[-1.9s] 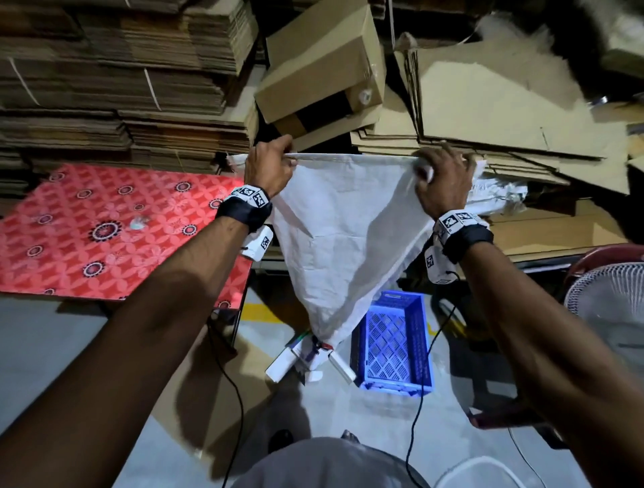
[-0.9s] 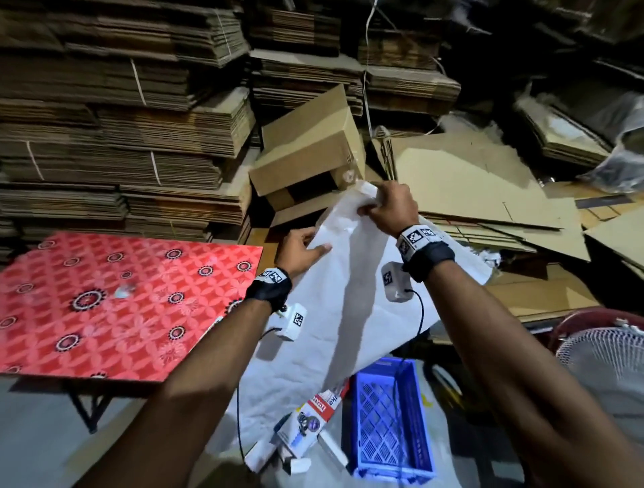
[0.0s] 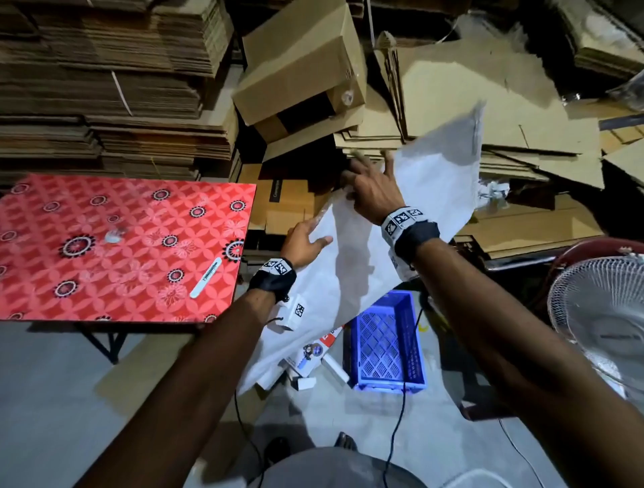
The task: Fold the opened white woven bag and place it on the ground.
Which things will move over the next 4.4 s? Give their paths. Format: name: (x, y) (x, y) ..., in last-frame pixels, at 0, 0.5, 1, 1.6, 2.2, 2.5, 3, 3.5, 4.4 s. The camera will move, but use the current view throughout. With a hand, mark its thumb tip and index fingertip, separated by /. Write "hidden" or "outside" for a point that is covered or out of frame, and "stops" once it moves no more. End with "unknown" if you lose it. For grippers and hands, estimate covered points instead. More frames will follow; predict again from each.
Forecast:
white woven bag: (362, 247) (352, 220) (362, 194) (348, 193) (358, 313) (351, 340) (343, 339) (335, 350) (336, 323)
left hand: (332, 237)/(319, 217) (307, 211)/(296, 204) (306, 193)/(311, 197) (278, 206)/(277, 219) (262, 256)/(259, 255) (245, 244)/(240, 231) (258, 254)/(248, 247) (290, 257)/(276, 251) (325, 286)/(314, 276)
right hand: (358, 196)/(345, 181) (416, 234)/(439, 237) (413, 248)/(411, 249) (442, 217)/(438, 227) (451, 249)/(447, 257) (456, 240)/(473, 238) (441, 252)/(447, 245) (368, 287)/(380, 275) (376, 268)/(385, 264)

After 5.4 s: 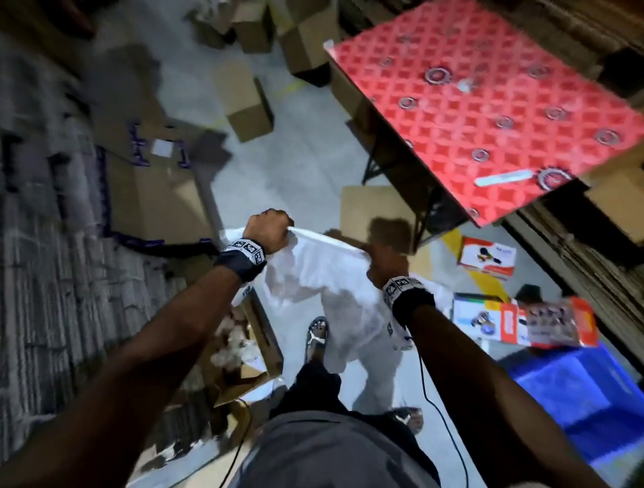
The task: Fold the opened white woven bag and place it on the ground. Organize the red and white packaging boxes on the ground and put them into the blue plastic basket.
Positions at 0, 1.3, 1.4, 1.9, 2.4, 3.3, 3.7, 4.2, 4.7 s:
white woven bag: (327, 287) (261, 206) (261, 206) (261, 206) (261, 206) (261, 206) hidden hidden hidden
red and white Khyati box: (486, 320) (486, 320) (486, 320) (486, 320) (486, 320) (486, 320) (487, 320) (495, 332) (543, 350)
left hand: (287, 237)/(289, 232) (238, 253)/(239, 243) (239, 250)/(238, 239) (230, 221)/(229, 210) (371, 223)/(375, 212) (508, 304)/(513, 302) (484, 313)/(483, 305) (505, 326)/(522, 319) (546, 344)/(559, 335)
right hand: (374, 266)/(363, 246) (282, 222)/(274, 214) (278, 219)/(271, 213) (273, 196)/(269, 182) (410, 230)/(415, 212) (534, 350)/(549, 347) (502, 337)/(512, 337) (509, 334)/(520, 338) (560, 368)/(566, 367)

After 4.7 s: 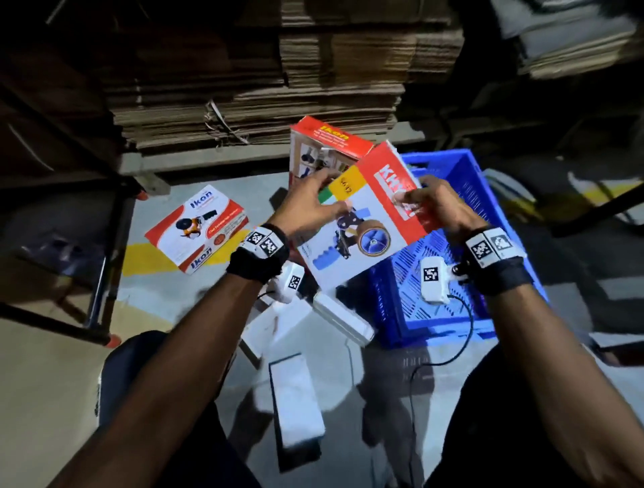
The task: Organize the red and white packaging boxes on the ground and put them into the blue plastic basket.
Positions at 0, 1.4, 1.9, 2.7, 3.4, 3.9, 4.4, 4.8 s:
red and white Khyati box: (360, 214) (428, 162) (411, 193) (389, 204) stops
red and white Ikon box: (320, 230) (320, 230) (320, 230) (319, 223) (319, 225) (340, 169) (446, 142) (428, 179)
red and white Ikon box: (324, 151) (332, 164) (309, 192) stops
left hand: (351, 202)/(342, 176) (326, 153)/(321, 138) (391, 252)/(382, 232) (360, 247)/(350, 230) (330, 248)/(291, 226) (357, 228)/(312, 189) (393, 245)/(384, 228) (392, 248)/(385, 232)
right hand: (399, 202)/(399, 195) (485, 161)/(481, 172) (419, 210)/(441, 205) (398, 224)/(412, 206) (348, 226)/(367, 234) (348, 222)/(372, 184) (466, 182)/(482, 171) (434, 209)/(458, 214)

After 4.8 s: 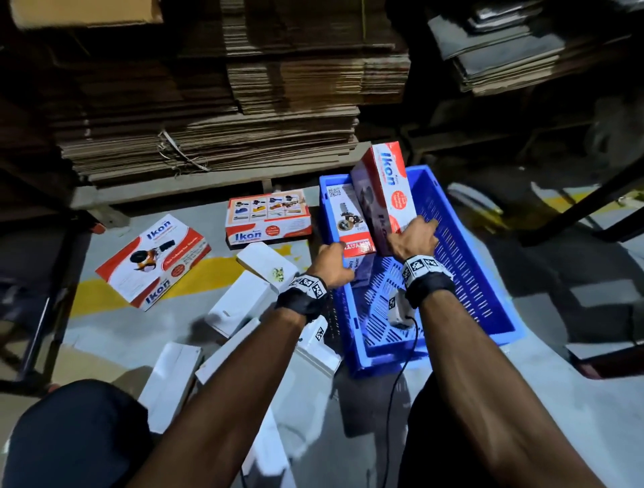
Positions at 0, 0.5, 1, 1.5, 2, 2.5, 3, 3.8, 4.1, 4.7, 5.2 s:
red and white Ikon box: (383, 196) (380, 208) (374, 207) (378, 218) stops
red and white Ikon box: (268, 216) (268, 216) (268, 216) (268, 216) (268, 209) (267, 215) (271, 208) (267, 216) (267, 218) (270, 199) (274, 211)
left hand: (349, 270)/(344, 253) (348, 270)/(341, 244) (354, 273)/(344, 239) (271, 248)/(267, 229) (287, 246)/(290, 208) (293, 252)/(288, 255) (277, 249)/(269, 215) (274, 236)/(242, 215) (269, 232)/(229, 227) (259, 218)/(245, 210) (223, 240)/(222, 195)
right hand: (389, 227)/(415, 231) (374, 230)/(399, 241) (368, 239)/(377, 230) (327, 263)/(322, 246) (331, 264)/(320, 239) (329, 265)/(316, 243) (330, 258)/(315, 240) (332, 262)/(315, 244) (333, 261)/(316, 245) (332, 260)/(317, 249) (321, 244)/(324, 184)

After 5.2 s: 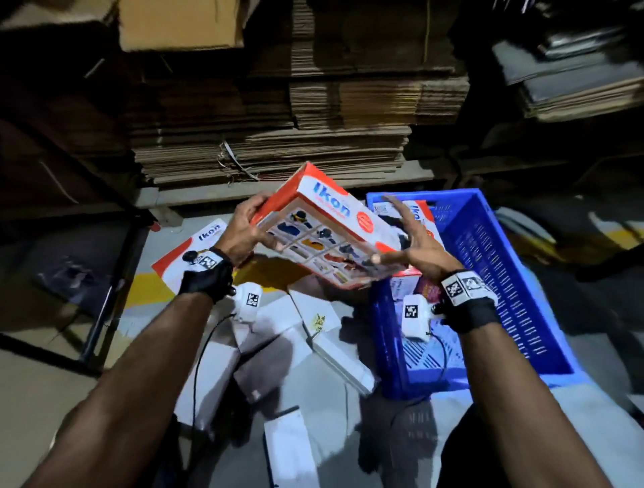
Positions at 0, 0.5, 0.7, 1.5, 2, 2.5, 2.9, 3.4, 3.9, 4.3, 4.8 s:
red and white Ikon box: (327, 226) (496, 206) (459, 243) (453, 238) stops
red and white Ikon box: (186, 257) (186, 257) (186, 257) (205, 257) (233, 276) (273, 283) (280, 281) (411, 174) (498, 198) (486, 218) (478, 233)
left hand: (279, 250)/(281, 207) (405, 290)/(399, 277) (401, 297)/(396, 270) (216, 307)/(188, 274) (230, 291)/(212, 299) (265, 305)/(249, 288) (261, 311)/(259, 295) (370, 261)/(368, 235) (401, 300)/(392, 279) (398, 305)/(393, 287) (397, 303)/(396, 288)
right hand: (374, 263)/(380, 203) (495, 238)/(528, 232) (450, 261)/(472, 251) (314, 271)/(318, 266) (275, 319)/(277, 310) (310, 309)/(323, 302) (290, 292)/(311, 287) (428, 225)/(455, 187) (502, 247)/(516, 210) (488, 244)/(504, 220) (478, 263)/(484, 248)

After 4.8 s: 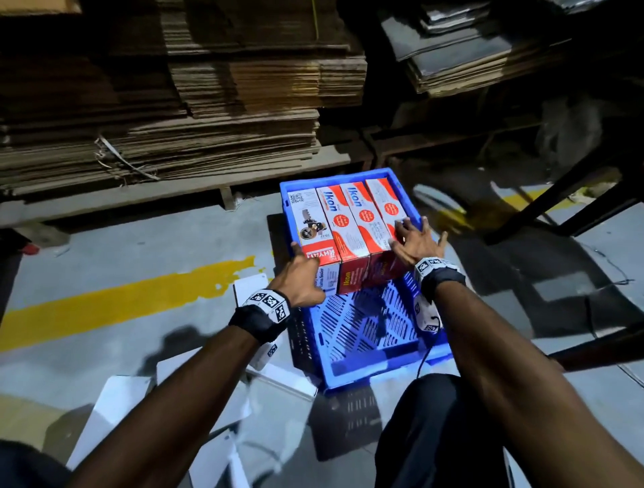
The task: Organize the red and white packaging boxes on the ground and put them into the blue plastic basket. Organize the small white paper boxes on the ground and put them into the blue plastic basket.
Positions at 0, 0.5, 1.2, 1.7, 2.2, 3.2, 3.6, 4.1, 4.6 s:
small white paper box: (285, 379) (285, 379) (261, 355) (262, 298) (264, 298) (274, 295) (264, 301) (325, 223) (361, 290)
small white paper box: hidden hidden (147, 373) (180, 337) (180, 318) (323, 328) (327, 332) stops
small white box with yellow mark: (252, 291) (252, 291) (252, 291) (252, 291) (252, 291) (252, 291) (252, 291) (252, 291) (259, 303)
left hand: (316, 295)/(316, 279) (284, 299)/(287, 274) (218, 358)/(219, 316) (203, 325)/(162, 312) (199, 303)/(167, 293) (285, 317)/(255, 312) (264, 319)/(254, 324) (287, 263)/(279, 258) (266, 308)/(256, 307)
right hand: (393, 241)/(397, 226) (309, 255)/(316, 258) (265, 362)/(276, 348) (255, 310)/(278, 307) (214, 307)/(238, 291) (331, 328)/(336, 328) (316, 286)/(328, 286) (322, 243)/(323, 242) (354, 302)/(365, 302)

